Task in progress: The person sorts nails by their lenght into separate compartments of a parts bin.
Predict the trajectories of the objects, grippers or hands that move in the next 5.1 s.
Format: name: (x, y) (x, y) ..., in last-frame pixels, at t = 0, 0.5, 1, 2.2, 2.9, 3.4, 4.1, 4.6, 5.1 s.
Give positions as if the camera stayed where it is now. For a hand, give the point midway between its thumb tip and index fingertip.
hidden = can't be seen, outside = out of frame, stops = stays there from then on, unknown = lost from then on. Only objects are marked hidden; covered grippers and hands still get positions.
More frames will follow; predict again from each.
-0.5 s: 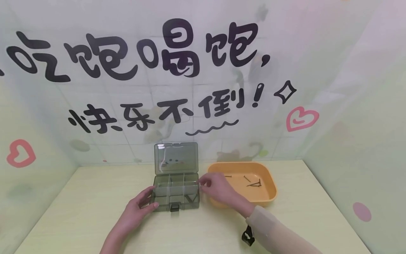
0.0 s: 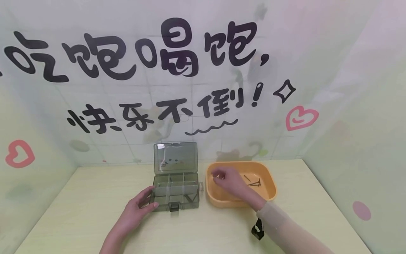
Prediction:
small dark nail: (252, 183) hidden hidden hidden hidden hidden hidden hidden (212, 177)
right hand: (207, 177) (226, 176) (238, 180) (243, 183) (240, 183) (238, 180) (227, 177) (217, 177) (206, 178)

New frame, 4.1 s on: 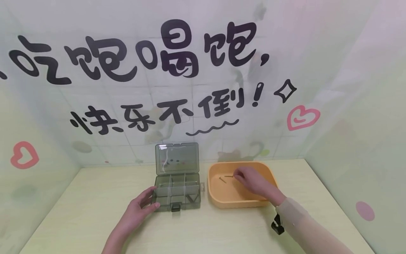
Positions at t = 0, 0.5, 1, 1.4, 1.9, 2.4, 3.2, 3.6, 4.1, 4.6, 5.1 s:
small dark nail: hidden hidden (213, 177) (201, 180) (192, 183) (189, 185) hidden hidden hidden hidden hidden
right hand: (229, 177) (218, 177) (207, 178) (196, 181) (187, 183) (183, 184) (189, 180) (200, 177) (209, 179) (215, 177) (216, 179)

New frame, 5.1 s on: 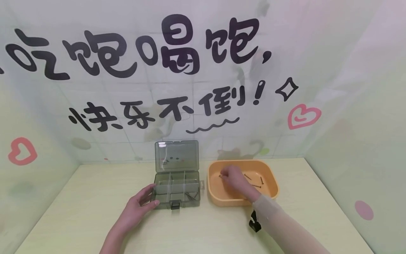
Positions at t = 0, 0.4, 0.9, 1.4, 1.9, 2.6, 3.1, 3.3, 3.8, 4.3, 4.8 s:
small dark nail: (221, 176) (221, 176) (220, 177) (221, 179) (220, 174) (205, 173) (186, 179) (179, 185) (175, 187) hidden hidden
right hand: (216, 177) (217, 178) (215, 178) (216, 180) (213, 175) (200, 174) (182, 180) (175, 185) (171, 187) (173, 186) (187, 180)

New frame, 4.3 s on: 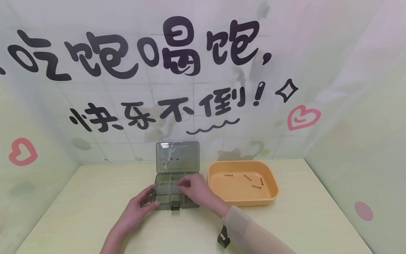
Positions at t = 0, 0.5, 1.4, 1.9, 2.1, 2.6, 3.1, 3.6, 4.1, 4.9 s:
small dark nail: (228, 175) (228, 175) (228, 175) (228, 175) (228, 175) (228, 176) (228, 178) (228, 179) (229, 182) (220, 174)
right hand: (173, 186) (187, 181) (217, 175) (224, 175) (224, 175) (223, 177) (223, 179) (224, 181) (225, 182) (215, 175)

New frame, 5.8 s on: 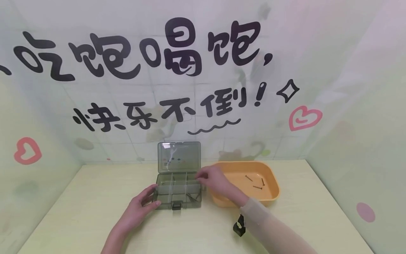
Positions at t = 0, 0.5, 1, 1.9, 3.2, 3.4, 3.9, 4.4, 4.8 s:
small dark nail: (195, 179) (181, 187) (178, 185) hidden hidden hidden hidden hidden hidden
right hand: (191, 179) (176, 187) (174, 187) (201, 173) (243, 173) (245, 176) (246, 176) (251, 175) (246, 177)

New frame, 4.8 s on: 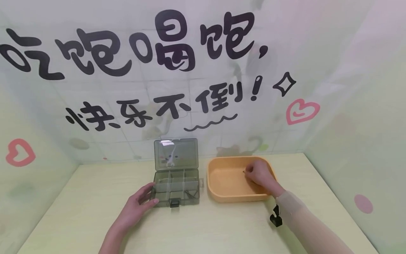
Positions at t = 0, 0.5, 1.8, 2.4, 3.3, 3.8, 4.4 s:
small dark nail: (245, 171) (244, 171) (214, 173) (193, 177) (173, 182) hidden hidden
right hand: (244, 173) (239, 173) (209, 175) (188, 178) (169, 185) (173, 185) (198, 181)

